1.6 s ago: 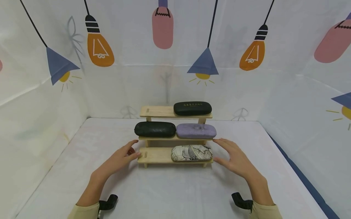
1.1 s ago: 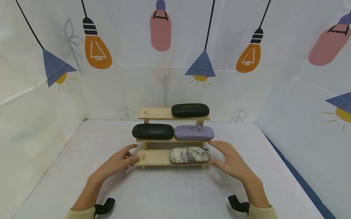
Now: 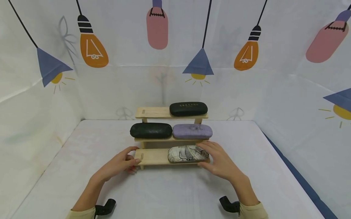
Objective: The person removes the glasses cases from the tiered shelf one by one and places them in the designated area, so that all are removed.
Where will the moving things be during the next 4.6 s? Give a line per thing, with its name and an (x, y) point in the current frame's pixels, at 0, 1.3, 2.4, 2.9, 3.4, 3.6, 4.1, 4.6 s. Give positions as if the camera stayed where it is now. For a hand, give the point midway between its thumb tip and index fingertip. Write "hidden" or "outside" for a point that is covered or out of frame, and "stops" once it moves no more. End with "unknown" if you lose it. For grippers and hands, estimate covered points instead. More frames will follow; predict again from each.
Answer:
white patterned glasses case: (188, 154) (188, 154) (187, 152) (188, 153) (193, 153) (195, 153) (202, 154) (210, 153)
left hand: (138, 155) (138, 156) (136, 159) stops
right hand: (198, 156) (191, 155) (191, 155) (192, 156) (198, 157) (201, 157) (209, 157) (219, 157)

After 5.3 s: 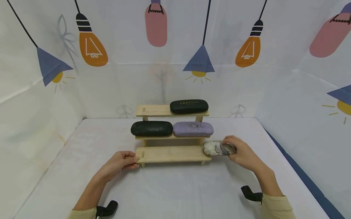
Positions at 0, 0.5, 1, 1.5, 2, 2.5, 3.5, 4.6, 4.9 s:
white patterned glasses case: (219, 148) (222, 144) (223, 139) (222, 135) (222, 132) (219, 131) (219, 129) (222, 130) (222, 130)
right hand: (228, 152) (232, 147) (232, 141) (232, 137) (230, 134) (228, 131) (226, 132) (224, 125) (222, 125)

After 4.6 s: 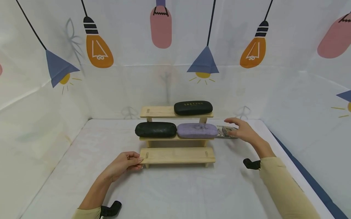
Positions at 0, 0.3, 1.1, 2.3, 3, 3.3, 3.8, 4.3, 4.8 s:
purple glasses case: (197, 130) (197, 130) (197, 130) (198, 131) (199, 130) (201, 130) (210, 129) (220, 129) (230, 130)
right hand: (228, 127) (226, 126) (220, 130) (210, 131) (212, 130) (214, 130) (223, 129) (235, 130) (244, 131)

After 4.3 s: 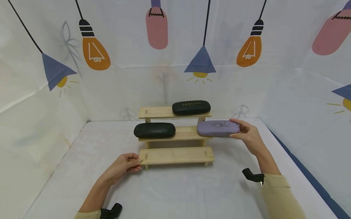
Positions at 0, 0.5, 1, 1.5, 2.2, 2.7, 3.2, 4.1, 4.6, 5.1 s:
purple glasses case: (218, 128) (228, 129) (233, 130) (231, 137) (227, 140) (227, 140) (227, 141) (220, 144) stops
right hand: (233, 128) (242, 129) (247, 133) (245, 138) (240, 141) (239, 143) (240, 144) (246, 145) (247, 139) (241, 134)

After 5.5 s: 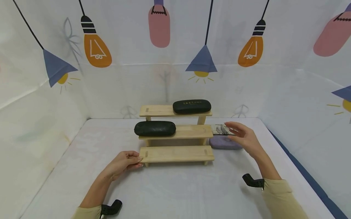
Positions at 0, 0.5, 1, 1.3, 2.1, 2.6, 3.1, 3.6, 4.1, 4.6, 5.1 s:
plain black glasses case: (155, 128) (155, 128) (155, 128) (155, 128) (155, 128) (155, 128) (155, 128) (156, 128) (157, 129) (160, 128) (163, 129)
right hand: (229, 131) (219, 131) (207, 131) (202, 131) (184, 130) (176, 129) (168, 128) (164, 129) (164, 130) (169, 129) (172, 129)

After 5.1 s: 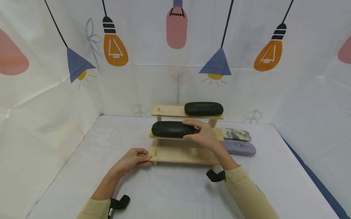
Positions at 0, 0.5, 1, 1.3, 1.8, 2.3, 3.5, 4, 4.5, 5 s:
plain black glasses case: (173, 129) (178, 131) (184, 132) (188, 133) (197, 134) (204, 137) (232, 142) (242, 145) (249, 149) (249, 157)
right hand: (183, 130) (189, 132) (195, 134) (200, 135) (208, 136) (217, 139) (246, 145) (257, 149) (264, 153) (263, 160)

